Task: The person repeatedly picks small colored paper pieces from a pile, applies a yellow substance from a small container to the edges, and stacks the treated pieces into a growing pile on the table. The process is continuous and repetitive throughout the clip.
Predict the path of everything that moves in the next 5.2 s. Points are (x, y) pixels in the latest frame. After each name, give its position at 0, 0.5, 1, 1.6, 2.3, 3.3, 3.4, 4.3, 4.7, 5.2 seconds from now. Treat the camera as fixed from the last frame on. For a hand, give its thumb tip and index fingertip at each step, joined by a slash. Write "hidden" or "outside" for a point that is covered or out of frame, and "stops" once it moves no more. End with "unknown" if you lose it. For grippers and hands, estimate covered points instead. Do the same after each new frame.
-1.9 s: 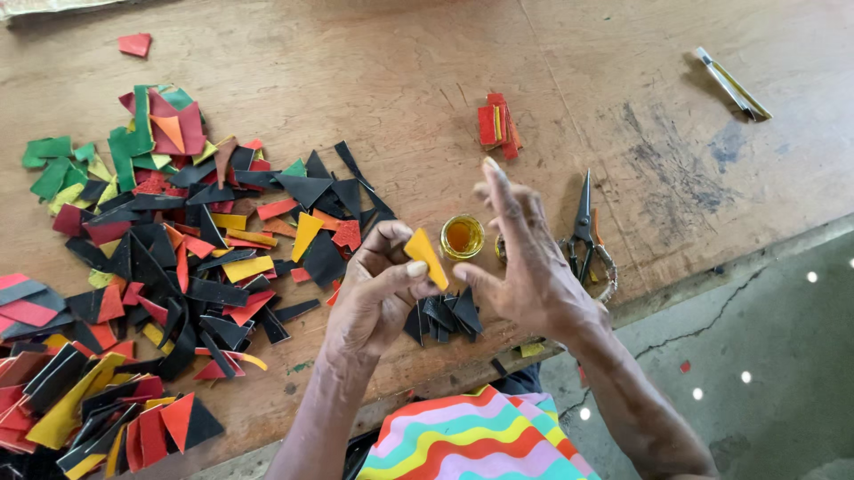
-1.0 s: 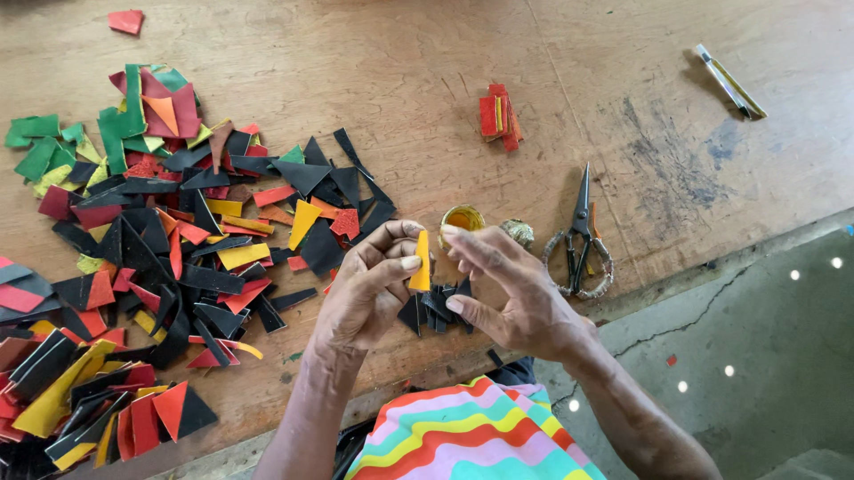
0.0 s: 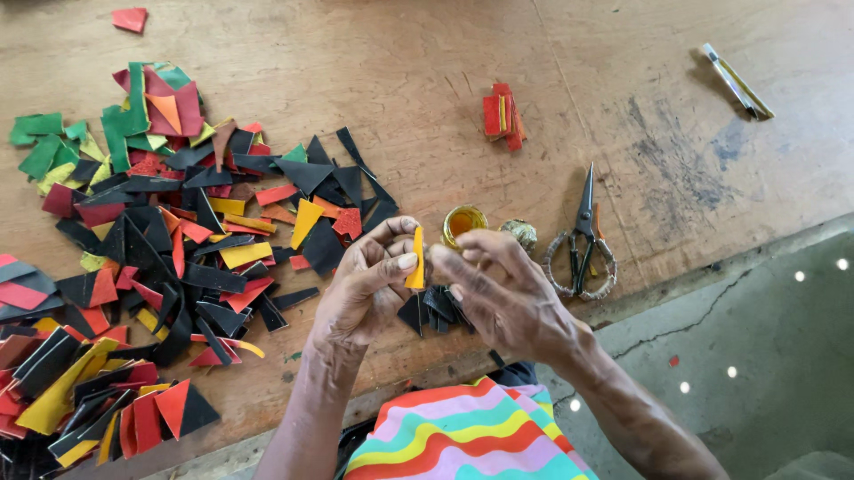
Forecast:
yellow tapered piece: (416, 260) (421, 275) (423, 187) (489, 110) (486, 116) stops
yellow triangular piece: (307, 220) (307, 220) (307, 220) (307, 220) (307, 220) (328, 229) (347, 235) (424, 252) (413, 241) (408, 237)
left hand: (409, 260)/(413, 227) (416, 272)/(412, 238) (423, 194)/(417, 181) (483, 117)/(492, 108) (466, 131)/(471, 93) (327, 221)/(312, 212) (338, 233)/(335, 214) (411, 264)/(413, 229) (403, 258)/(400, 221) (394, 251)/(392, 218)
right hand: (460, 293)/(443, 260) (458, 285)/(436, 268) (482, 311)/(455, 293) (528, 275)/(525, 239) (526, 271)/(528, 228) (464, 261)/(460, 226) (474, 259)/(463, 217) (441, 314)/(435, 216) (438, 321)/(420, 249) (447, 326)/(409, 306)

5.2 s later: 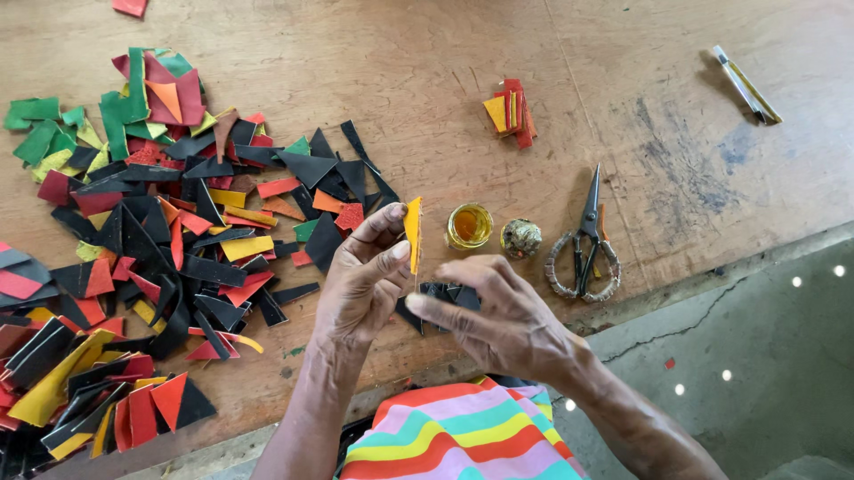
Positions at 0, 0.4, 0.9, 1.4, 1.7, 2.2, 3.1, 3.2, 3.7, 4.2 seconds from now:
yellow triangular piece: (412, 232) (423, 257) (371, 259) (357, 250) (393, 244) (405, 232) (415, 237) (416, 235) (410, 233) (431, 268)
left hand: (400, 247)/(398, 213) (408, 272)/(411, 232) (365, 257)/(357, 231) (353, 259)/(343, 231) (388, 256)/(379, 223) (399, 238)/(393, 212) (406, 246)/(407, 217) (407, 246)/(408, 216) (399, 250)/(398, 221) (422, 279)/(429, 235)
right hand: (451, 324)/(416, 305) (462, 240)/(479, 158) (431, 210)/(440, 137) (484, 266)/(466, 223) (476, 266)/(463, 226) (498, 265)/(496, 236) (454, 306)/(434, 257) (459, 297)/(440, 240) (450, 273)/(414, 270) (486, 229)/(449, 185)

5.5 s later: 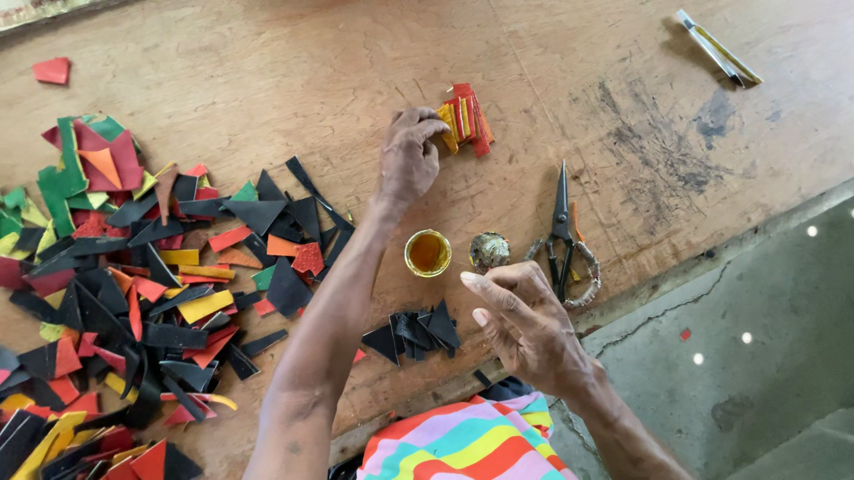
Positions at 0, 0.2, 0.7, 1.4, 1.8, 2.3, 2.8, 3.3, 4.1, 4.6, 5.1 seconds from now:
small orange piece: hidden hidden hidden (289, 275) (332, 286) (357, 305) (341, 298) (362, 306) (372, 220) (447, 130) (439, 131)
left hand: (427, 144)/(445, 127) (416, 148)/(429, 115) (288, 238)/(258, 236) (288, 270)/(279, 256) (325, 297)/(321, 272) (348, 313)/(346, 283) (335, 299)/(329, 278) (350, 306)/(339, 289) (378, 225)/(370, 213) (434, 131)/(442, 121) (336, 191)/(339, 167)
right hand: (476, 314)/(467, 278) (469, 319)/(461, 280) (447, 315)/(442, 264) (435, 292)/(430, 257) (435, 302)/(439, 259) (390, 362)/(355, 288) (391, 362)/(380, 301) (399, 339)/(370, 294) (435, 343)/(413, 321) (486, 314)/(476, 278) (475, 315)/(470, 266)

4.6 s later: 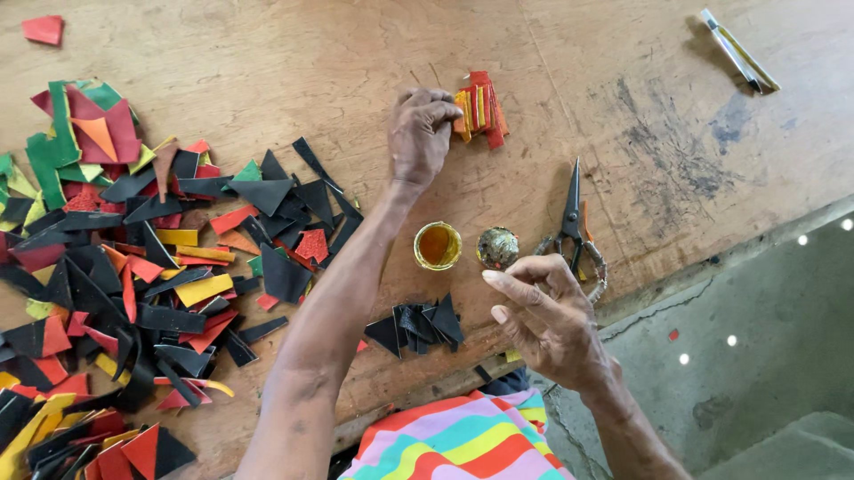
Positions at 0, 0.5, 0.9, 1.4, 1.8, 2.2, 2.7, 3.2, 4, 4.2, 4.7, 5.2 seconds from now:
red five-sided piece: (311, 245) (314, 251) (317, 256) (266, 250) (53, 188) (38, 189) stops
yellow rectangular piece: (203, 289) (203, 289) (203, 289) (203, 289) (203, 289) (203, 289) (203, 289) (203, 289) (203, 289) (221, 297) (230, 276) (266, 273)
bunch of red triangular pieces: (362, 345) (362, 345) (362, 345) (362, 345) (362, 345) (362, 345) (290, 341) (299, 363) (320, 424) stops
left hand: (446, 121)/(456, 111) (345, 176)/(350, 152) (314, 262)/(304, 236) (263, 260)/(258, 253) (97, 242)/(69, 187) (323, 329)/(309, 293) (268, 295)/(271, 265) (306, 300)/(288, 271) (237, 300)/(216, 276) (230, 301)/(220, 279) (233, 267)/(218, 255) (274, 266)/(255, 257)
right hand: (496, 311)/(490, 275) (485, 311)/(484, 262) (451, 308)/(445, 261) (452, 309)/(442, 262) (451, 311)/(442, 264) (449, 306)/(443, 259) (444, 307)/(437, 261) (443, 305)/(436, 259) (442, 307)/(430, 260) (444, 307)/(434, 260) (449, 310)/(437, 261) (443, 295)/(439, 245)

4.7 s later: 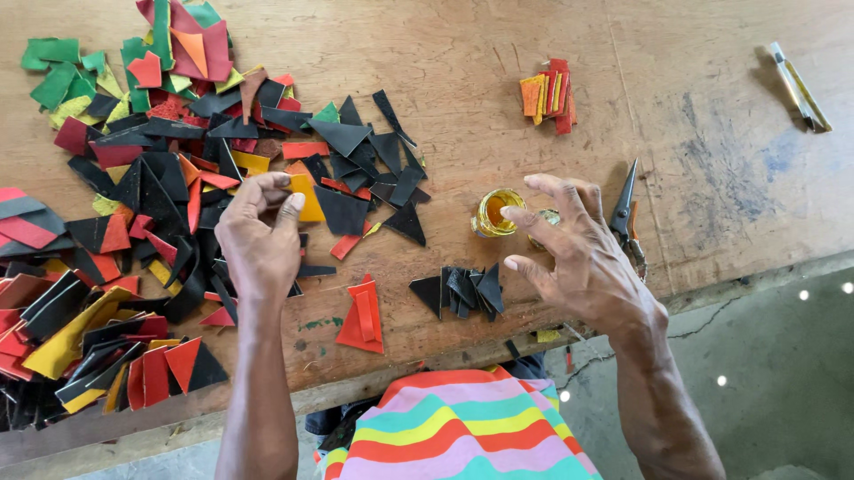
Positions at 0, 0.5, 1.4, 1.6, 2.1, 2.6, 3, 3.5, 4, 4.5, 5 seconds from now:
yellow rectangular piece: (303, 199) (345, 199) (459, 232) (461, 235) (454, 225) (471, 256) (451, 236) (451, 235) (463, 242) (518, 104) (524, 102)
left hand: (300, 194)/(289, 179) (343, 199)/(329, 185) (438, 242)/(446, 213) (440, 244)/(449, 212) (434, 234)/(435, 206) (458, 268)/(458, 219) (437, 236)/(437, 204) (441, 232)/(443, 205) (452, 240)/(457, 216) (506, 114)/(514, 105) (496, 109)/(521, 98)
right hand: (511, 269)/(508, 218) (498, 258)/(501, 209) (485, 303)/(483, 220) (482, 299)/(479, 213) (467, 315)/(455, 262) (483, 254)/(523, 182) (486, 282)/(487, 231) (487, 274)/(470, 257) (500, 239)/(490, 203) (556, 258)/(563, 220) (570, 261)/(583, 224)

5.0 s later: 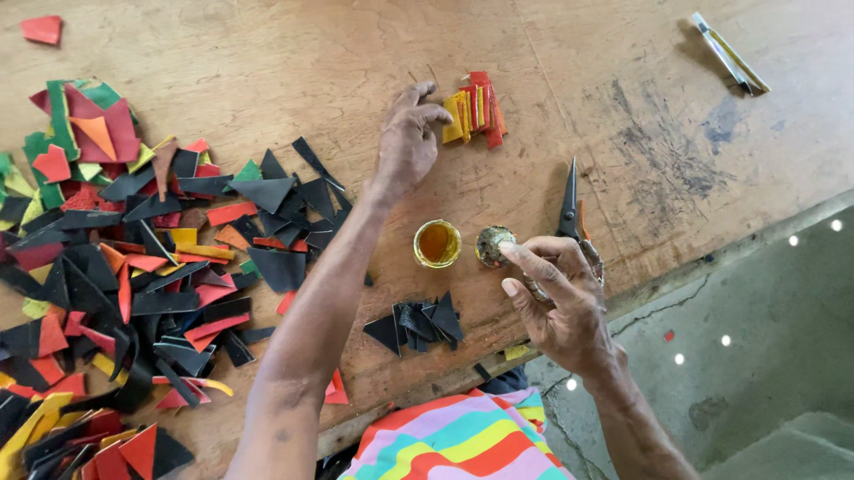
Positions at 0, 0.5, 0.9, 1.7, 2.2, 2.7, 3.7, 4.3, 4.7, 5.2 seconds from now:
small red rectangular strip: (286, 303) (286, 303) (300, 298) (345, 268) (387, 276) (387, 276) (400, 300) (383, 287) (379, 276) (416, 297)
left hand: (427, 128)/(448, 113) (272, 225)/(267, 211) (281, 295)/(265, 285) (335, 282)/(331, 261) (369, 290)/(375, 253) (371, 290)/(375, 253) (396, 301)/(378, 251) (370, 281)/(377, 251) (364, 268)/(367, 242) (409, 296)/(408, 264)
right hand: (509, 283)/(509, 247) (466, 293)/(463, 250) (428, 300)/(418, 245) (445, 297)/(446, 259) (423, 350)/(406, 266) (421, 345)/(400, 291) (419, 303)/(440, 219) (425, 311)/(388, 301) (427, 329)/(392, 312) (457, 263)/(436, 216)

